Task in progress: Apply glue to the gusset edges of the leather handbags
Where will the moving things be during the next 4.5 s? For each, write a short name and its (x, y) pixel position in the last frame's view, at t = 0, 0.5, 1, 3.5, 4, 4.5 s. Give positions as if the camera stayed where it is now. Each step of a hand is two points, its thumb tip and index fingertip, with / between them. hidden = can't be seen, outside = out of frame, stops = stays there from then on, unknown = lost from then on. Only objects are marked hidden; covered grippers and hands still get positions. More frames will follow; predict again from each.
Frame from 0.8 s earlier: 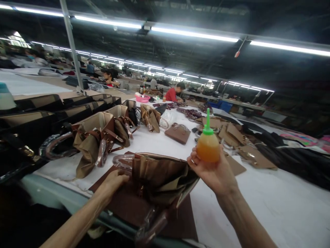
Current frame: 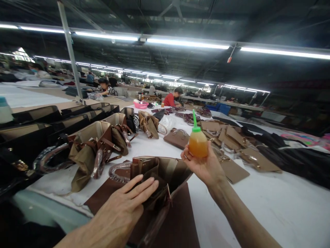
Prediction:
amber glue bottle with green nozzle: (199, 144) (195, 142) (183, 148) hidden hidden hidden
brown leather handbag: (160, 193) (156, 195) (151, 186) hidden hidden (88, 239)
left hand: (143, 212)/(145, 214) (141, 189)/(142, 190) (146, 180)/(131, 164) unknown
right hand: (206, 141)/(194, 142) (203, 140)/(190, 140) (189, 144)/(179, 144) unknown

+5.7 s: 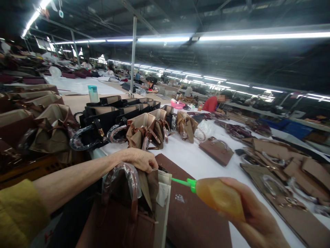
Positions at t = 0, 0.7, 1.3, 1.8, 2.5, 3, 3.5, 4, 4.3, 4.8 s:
amber glue bottle with green nozzle: (218, 197) (215, 200) (212, 201) (212, 209) (216, 204) (212, 214) (208, 231) outside outside (234, 236)
brown leather handbag: (131, 214) (127, 218) (129, 221) (132, 218) (133, 220) (135, 220) (136, 220) (137, 218) (137, 220) (160, 177)
left hand: (149, 173)/(153, 182) (149, 170)/(149, 176) (151, 170)/(152, 176) (150, 167)/(152, 173) (152, 167)/(153, 173) (152, 168)/(153, 173) (154, 168)/(154, 174) (154, 168)/(154, 173) (155, 169)/(155, 174) (172, 143)/(171, 146)
right hand: (220, 205)/(222, 182) (215, 208)/(217, 185) (212, 208)/(214, 188) (213, 217)/(216, 195) (215, 211)/(219, 192) (213, 221)/(215, 199) (208, 239)/(209, 213) outside/(203, 226) outside/(202, 233) (240, 235)/(231, 218)

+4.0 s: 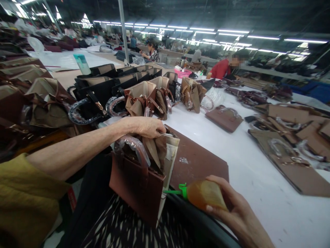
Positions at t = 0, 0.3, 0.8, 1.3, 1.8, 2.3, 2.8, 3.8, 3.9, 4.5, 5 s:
amber glue bottle with green nozzle: (205, 196) (206, 203) (237, 188) (234, 175) (225, 166) (222, 169) (223, 172) (225, 177) (227, 178) (226, 186) (225, 191)
brown leather handbag: (143, 176) (143, 177) (161, 141) (167, 168) (169, 167) (168, 173) (168, 175) (167, 178) (167, 179) (166, 180) (165, 181)
left hand: (157, 135)/(157, 140) (158, 136)/(158, 140) (174, 105)/(174, 109) (173, 146)/(182, 142) (176, 142)/(181, 141) (174, 148)/(178, 147) (173, 150)/(177, 149) (174, 153)/(175, 152) (174, 154)/(175, 152) (170, 156)/(175, 154) (170, 156)/(174, 154)
right hand: (206, 202)/(206, 181) (206, 208)/(205, 186) (244, 188)/(236, 175) (238, 175)/(237, 166) (226, 167)/(230, 159) (224, 169)/(225, 163) (225, 171)/(225, 165) (227, 176)/(227, 170) (228, 177)/(227, 171) (229, 185)/(226, 179) (228, 189)/(227, 182)

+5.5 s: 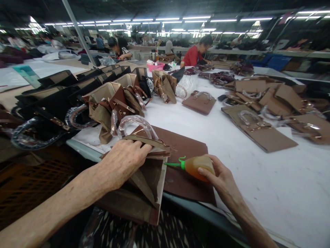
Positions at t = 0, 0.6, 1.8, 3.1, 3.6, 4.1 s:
amber glue bottle with green nozzle: (199, 167) (200, 180) (208, 206) (208, 214) (209, 214) (208, 223)
right hand: (200, 167)/(202, 159) (202, 177)/(200, 173) (209, 202)/(203, 194) (208, 207)/(201, 204) (209, 202)/(202, 205) (208, 210)/(202, 214)

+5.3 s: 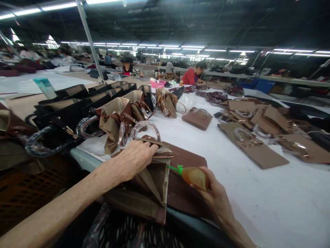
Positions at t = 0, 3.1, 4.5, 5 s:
brown leather handbag: (142, 183) (176, 142) hidden hidden
left hand: (150, 155)/(151, 155) (196, 167)/(178, 143) unknown

